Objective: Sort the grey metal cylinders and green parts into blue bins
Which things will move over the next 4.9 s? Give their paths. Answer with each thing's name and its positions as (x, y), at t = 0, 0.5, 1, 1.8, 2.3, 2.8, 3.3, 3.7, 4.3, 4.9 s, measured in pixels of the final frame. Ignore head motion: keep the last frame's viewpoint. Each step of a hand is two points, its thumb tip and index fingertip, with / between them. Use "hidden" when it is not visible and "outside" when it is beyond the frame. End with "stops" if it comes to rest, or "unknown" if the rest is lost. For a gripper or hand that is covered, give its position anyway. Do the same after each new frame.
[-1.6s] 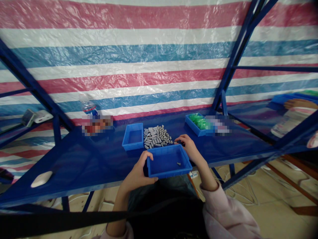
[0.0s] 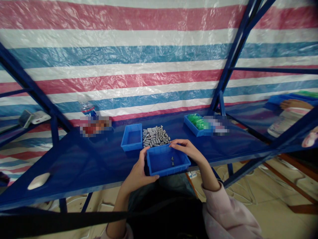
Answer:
large blue plastic bin: (168, 160) (166, 163) (164, 166) (165, 166) (166, 163) stops
short grey metal bolt: (173, 163) (176, 167) (174, 171) (169, 172) (168, 167) stops
short grey metal bolt: (172, 159) (171, 163) (170, 166) (170, 166) (171, 163) stops
short grey metal bolt: hidden hidden hidden (169, 142) (172, 138) (167, 163) hidden hidden hidden hidden
short grey metal bolt: hidden hidden hidden hidden hidden hidden hidden (172, 142) (171, 142) (174, 136)
left hand: (158, 176)/(149, 147) (153, 182)/(148, 149) (150, 184)/(148, 150) (151, 184)/(148, 150) (153, 181)/(148, 149) stops
right hand: (172, 145)/(170, 147) (176, 136)/(173, 137) (168, 145)/(165, 139) (169, 144)/(168, 142) (172, 137)/(173, 136) (169, 151)/(167, 149) (168, 150)/(164, 148) (177, 136)/(176, 133) (174, 141)/(171, 142) (177, 138)/(175, 134)

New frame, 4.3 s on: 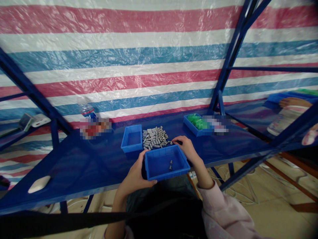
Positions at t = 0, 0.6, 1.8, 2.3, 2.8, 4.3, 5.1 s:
short grey metal bolt: (171, 143) (174, 136) (163, 156) stops
short grey metal bolt: hidden hidden hidden (171, 142) (173, 136) (168, 167) (169, 168)
left hand: (155, 181)/(149, 150) (155, 181)/(148, 150) (155, 181)/(149, 150) (155, 181)/(148, 150) (155, 181)/(148, 150) (153, 180)/(152, 158) (154, 180)/(152, 158)
right hand: (174, 142)/(171, 142) (177, 139)/(175, 135) (173, 146)/(168, 141) (173, 143)/(169, 143) (175, 138)/(174, 136) (169, 135)/(167, 141) (168, 140)/(169, 139)

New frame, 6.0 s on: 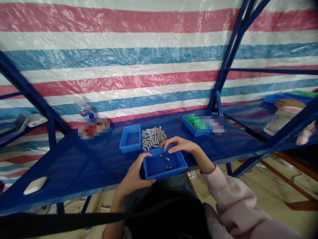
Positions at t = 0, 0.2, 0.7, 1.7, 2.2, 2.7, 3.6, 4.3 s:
short grey metal bolt: (167, 159) (160, 165) stops
short grey metal bolt: hidden hidden hidden (172, 138) (171, 139) (160, 155) stops
left hand: (153, 179)/(152, 156) (152, 179)/(151, 156) (152, 180)/(150, 161) (154, 178)/(145, 148) (155, 177)/(146, 148) stops
right hand: (169, 153)/(166, 152) (165, 141)/(163, 142) (165, 141)/(163, 142) (172, 138)/(172, 139) (170, 142)/(168, 138) (167, 140)/(167, 140) (164, 146)/(166, 142) (166, 145)/(164, 143)

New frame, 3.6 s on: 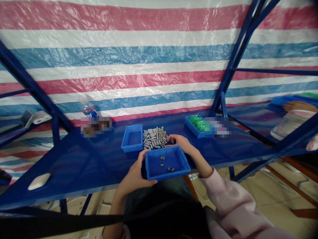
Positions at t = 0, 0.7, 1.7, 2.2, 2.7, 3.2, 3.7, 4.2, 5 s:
short grey metal bolt: hidden hidden (168, 140) (170, 152) (168, 160) stops
right hand: (166, 147)/(168, 142) (167, 146)/(165, 144) (169, 141)/(167, 140) (174, 155)/(169, 153) (168, 143)/(166, 142) (167, 147)/(163, 145) (167, 148)/(164, 144) (167, 147)/(164, 143) (168, 146)/(168, 146)

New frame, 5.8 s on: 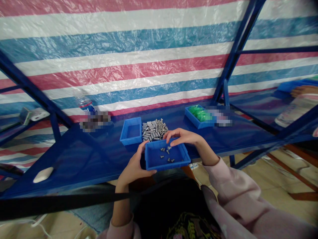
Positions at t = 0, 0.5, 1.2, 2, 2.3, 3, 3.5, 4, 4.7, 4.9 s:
short grey metal bolt: (168, 152) (165, 160) (165, 162) (166, 162) (166, 161) (166, 160) (166, 162) (167, 165) stops
short grey metal bolt: (169, 147) (172, 147) (177, 151) (177, 151) (177, 150) (177, 149) (177, 150) (179, 154) stops
short grey metal bolt: hidden hidden hidden (166, 134) (166, 130) (165, 149) stops
right hand: (171, 146)/(169, 144) (166, 134)/(164, 134) (163, 140)/(162, 137) (167, 136)/(165, 136) (167, 132)/(166, 130) (168, 141)/(165, 137) (166, 135)/(163, 133) (167, 140)/(160, 139) (166, 138)/(164, 136) (166, 137)/(165, 136)

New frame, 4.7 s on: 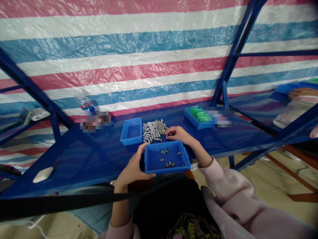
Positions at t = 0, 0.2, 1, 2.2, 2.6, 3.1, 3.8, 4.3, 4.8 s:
short grey metal bolt: (166, 136) (166, 136) (166, 138) (172, 153) (170, 153) (174, 153) stops
right hand: (166, 138)/(165, 136) (166, 138)/(165, 136) (168, 139)/(166, 136) (164, 142)/(160, 140) (163, 141)/(162, 142) (165, 138)/(165, 136) (165, 140)/(161, 137) (164, 140)/(159, 137) (165, 138)/(161, 136)

